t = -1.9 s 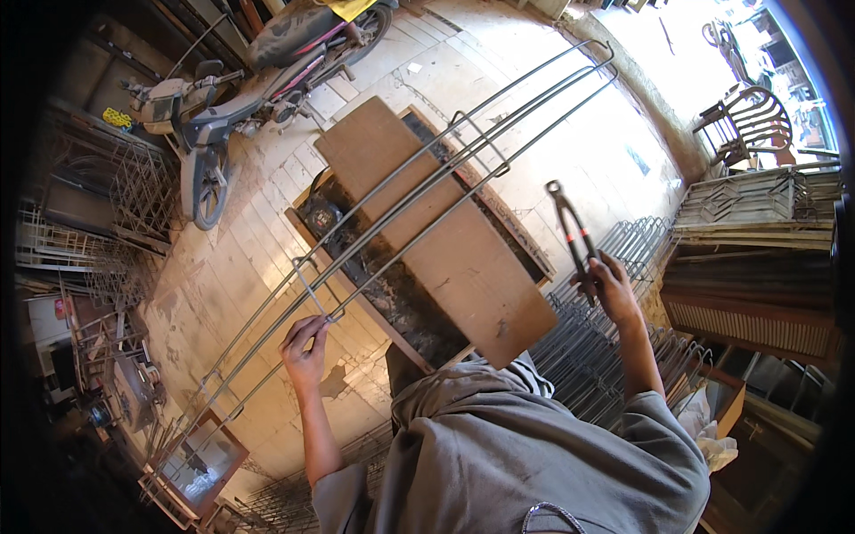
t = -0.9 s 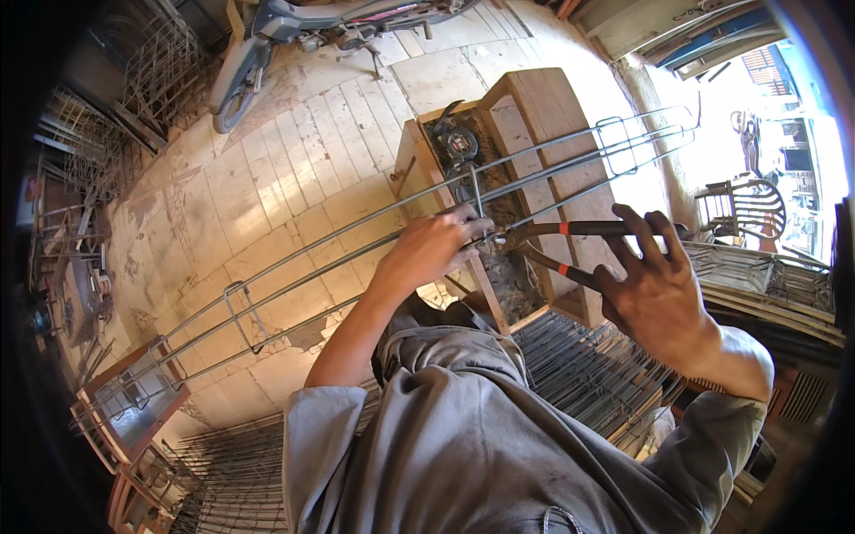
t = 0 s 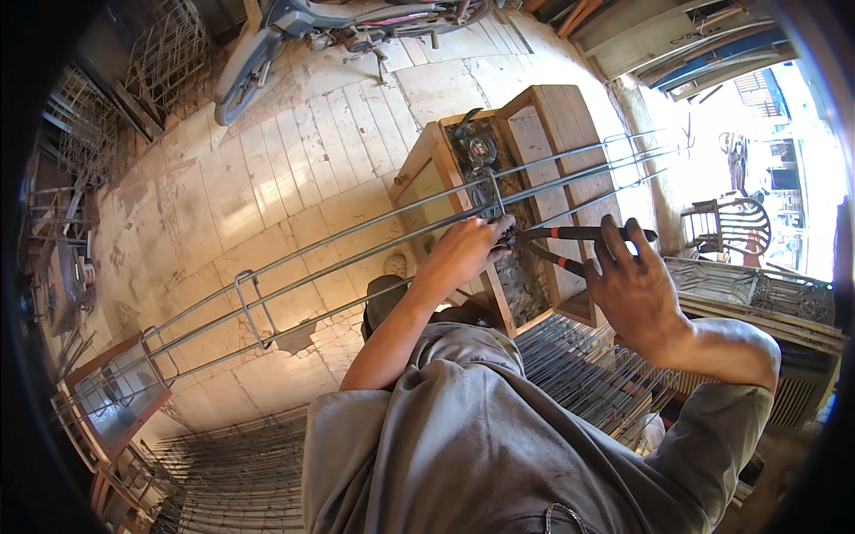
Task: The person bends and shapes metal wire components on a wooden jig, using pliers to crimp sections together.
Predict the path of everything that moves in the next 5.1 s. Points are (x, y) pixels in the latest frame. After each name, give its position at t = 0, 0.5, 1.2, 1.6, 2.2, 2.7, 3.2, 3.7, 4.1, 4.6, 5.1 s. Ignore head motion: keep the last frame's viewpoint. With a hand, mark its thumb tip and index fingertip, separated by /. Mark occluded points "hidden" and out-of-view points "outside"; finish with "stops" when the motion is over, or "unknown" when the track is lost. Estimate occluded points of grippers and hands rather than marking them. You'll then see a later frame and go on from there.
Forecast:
black pincer pliers with orange bands: (561, 247) (562, 249) (568, 251) (565, 252) (564, 235) (561, 231) (576, 235) (576, 234) (577, 232) (576, 258) (587, 269)
left hand: (505, 255)/(508, 220) (510, 255)/(510, 221) (535, 280)/(547, 226) (540, 260)/(555, 235) (540, 254)/(552, 220) (492, 261)/(511, 184) (490, 259)/(502, 187) (489, 256)/(503, 186) (491, 256)/(505, 186) (495, 253)/(505, 186) (571, 287)/(584, 245)
right hand: (605, 277)/(605, 261) (613, 279)/(611, 265) (606, 280)/(595, 255) (607, 285)/(602, 245) (611, 228)/(582, 231) (616, 238)/(595, 200) (618, 253)/(612, 228) (614, 247)/(608, 227) (614, 244)/(608, 225) (613, 255)/(618, 284) (615, 289)/(617, 275)

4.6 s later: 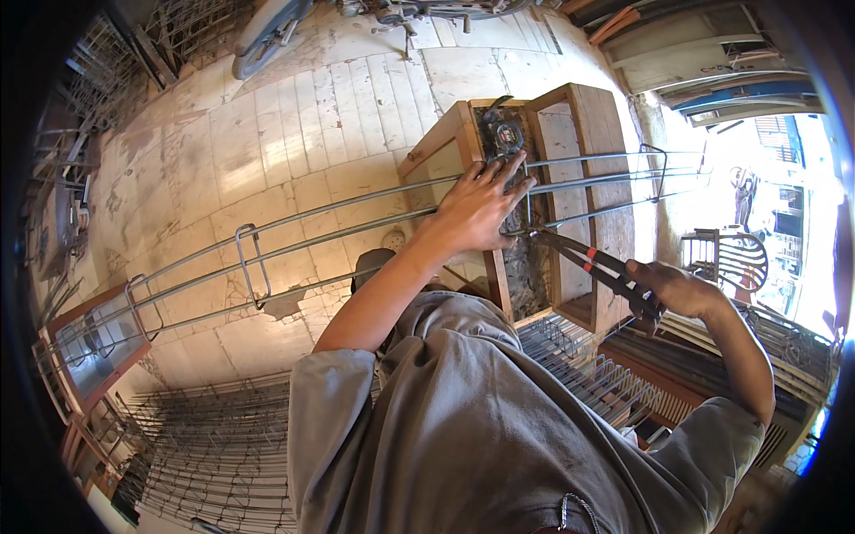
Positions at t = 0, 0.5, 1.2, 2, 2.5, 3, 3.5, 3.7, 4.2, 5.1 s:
black pincer pliers with orange bands: (590, 260) (599, 273) (605, 260) (607, 263) (607, 248) (604, 267) (598, 267) (597, 283) (582, 286) (554, 303)
left hand: (509, 242)/(529, 177) (579, 288)/(599, 248) (597, 282)/(611, 237) (609, 293)/(618, 236) (616, 264)/(617, 222) (604, 286)/(629, 243) (597, 290)/(618, 253) (592, 292)/(617, 263) (581, 304)/(601, 280) (557, 314)/(580, 289)
right hand: (629, 262)/(626, 293) (627, 297)/(627, 284) (631, 285)/(642, 263) (647, 287)/(637, 243) (651, 282)/(635, 250) (633, 288)/(640, 295) (623, 317)/(631, 268) (625, 291)/(613, 298) (595, 332)/(605, 306) (589, 338)/(566, 317)

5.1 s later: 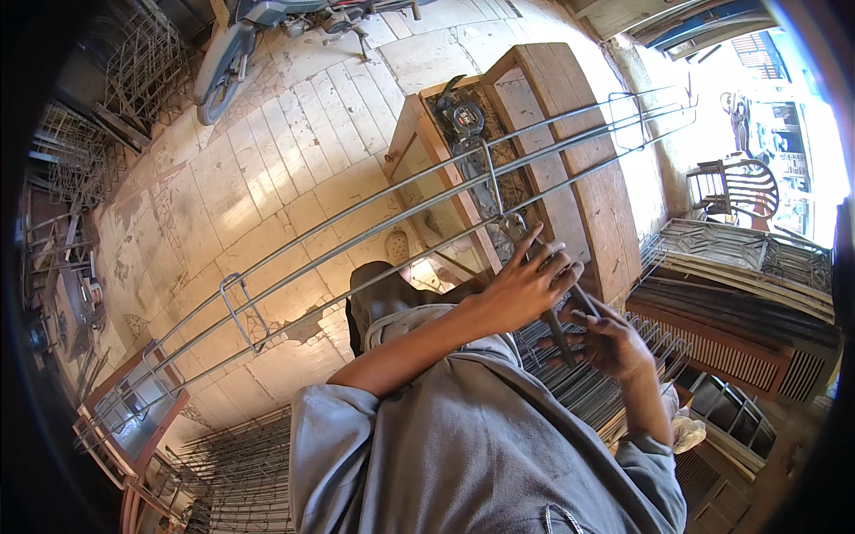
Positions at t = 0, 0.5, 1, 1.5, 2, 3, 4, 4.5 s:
black pincer pliers with orange bands: (550, 283) (564, 273) (569, 264) (556, 261) (532, 271) (519, 250) stops
left hand: (556, 294)/(575, 263) (569, 280)/(581, 253) (567, 274)/(581, 248) (563, 275)/(576, 258) (480, 343)/(479, 309) (360, 334)/(352, 322) (360, 236)/(357, 233) (355, 379)/(358, 376)
right hand: (590, 317)/(566, 295) (604, 298)/(580, 284) (598, 286)/(579, 280) (572, 296)/(579, 306) (528, 301)/(535, 303) (463, 378)/(468, 376) (344, 382)/(362, 378) (368, 400)/(366, 398)

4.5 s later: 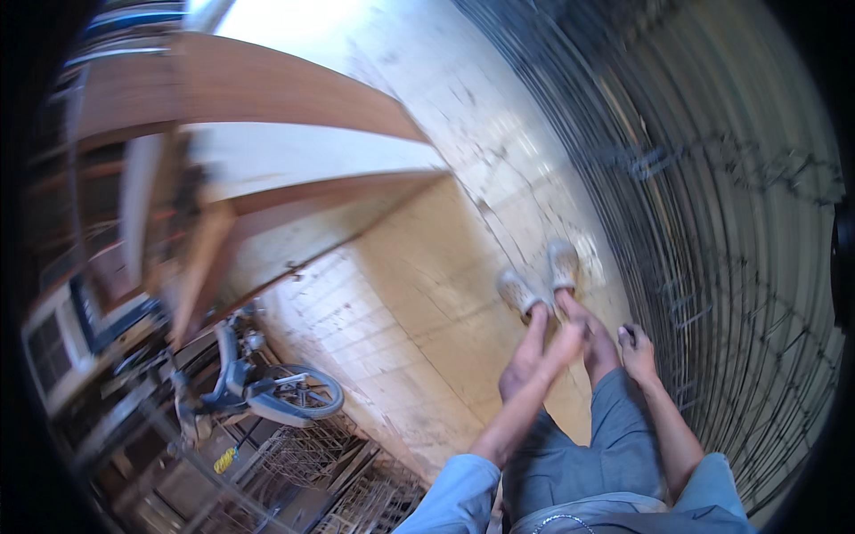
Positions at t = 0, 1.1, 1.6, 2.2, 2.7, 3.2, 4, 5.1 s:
long steel rod cage with rectangular stirrups: (124, 376) (124, 376) (124, 376) (140, 363) (190, 352) (206, 348) (165, 360) (135, 363)
left hand: (590, 328)/(589, 321) (485, 340)/(457, 304) (145, 382)/(132, 395) (146, 392)/(155, 398) (150, 358)/(160, 364) (155, 367)/(156, 369) (143, 372)/(151, 374) (153, 359)/(169, 370)
right hand: (619, 330)/(621, 325) (371, 137)/(392, 192) unknown

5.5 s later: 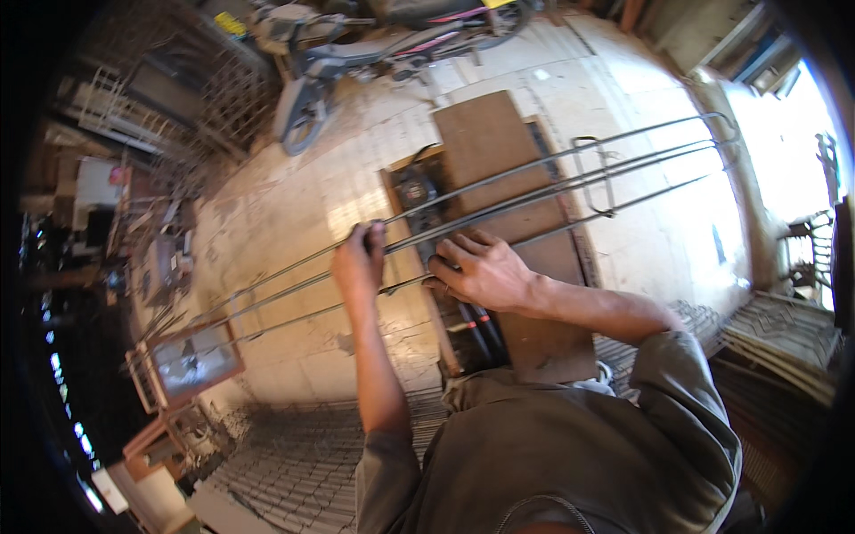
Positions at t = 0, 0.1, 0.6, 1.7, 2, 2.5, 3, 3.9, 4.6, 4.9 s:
left hand: (379, 224)/(371, 241) (376, 223)/(369, 237) (374, 221)/(369, 233) (361, 220)/(364, 235) (362, 219)/(362, 236) (367, 226)/(362, 243) (364, 233)/(356, 239) (362, 231)/(361, 242) (366, 236)/(359, 239) (382, 249)/(365, 235)
right hand: (456, 276)/(452, 264) (589, 208)/(591, 205) (727, 156)/(731, 139) (725, 151)/(725, 137) (727, 153)/(724, 139) (729, 155)/(729, 140) (724, 164)/(730, 145) (724, 144)/(720, 148) (734, 149)/(725, 146) (731, 156)/(726, 147)

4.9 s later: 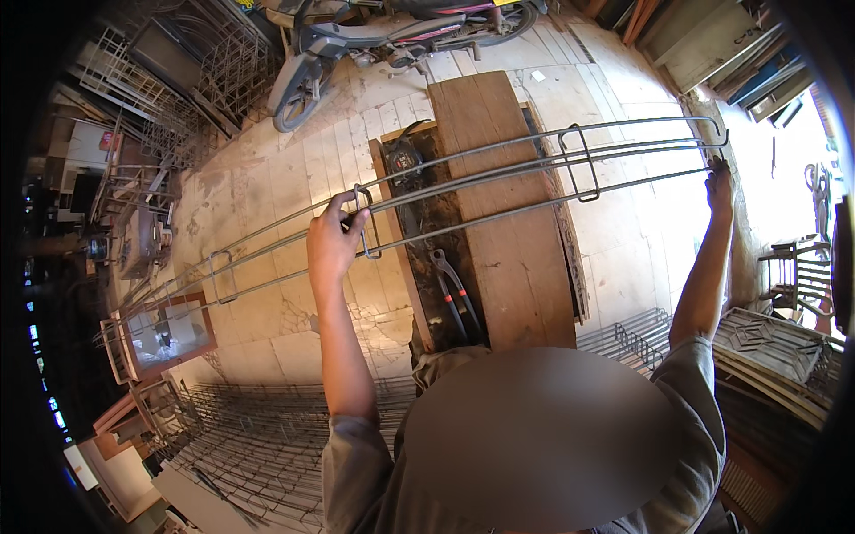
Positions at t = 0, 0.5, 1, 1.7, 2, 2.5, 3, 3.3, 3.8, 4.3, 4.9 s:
black pincer pliers with orange bands: (454, 295) (454, 295) (454, 295) (451, 295) (469, 294) (467, 295) (444, 318) (422, 319) (414, 285) (416, 284) (421, 286)
long steel rod cage with rectangular stirrups: (367, 220) (367, 221) (368, 219) (383, 216) stops
left hand: (365, 212)/(350, 198) (362, 239)/(366, 231) (356, 192)/(349, 178) (353, 264)/(344, 254) (359, 262)/(345, 256) (365, 264)/(355, 253) stops
right hand: (718, 163)/(713, 155) (714, 173)/(712, 159) (562, 298)/(553, 276) (438, 339)/(452, 320) (458, 323)/(477, 310) (463, 317)/(480, 303) (442, 350)/(450, 340) (427, 363)/(427, 333) (427, 329)/(417, 291) (430, 332)/(427, 304) (441, 338)/(434, 304)

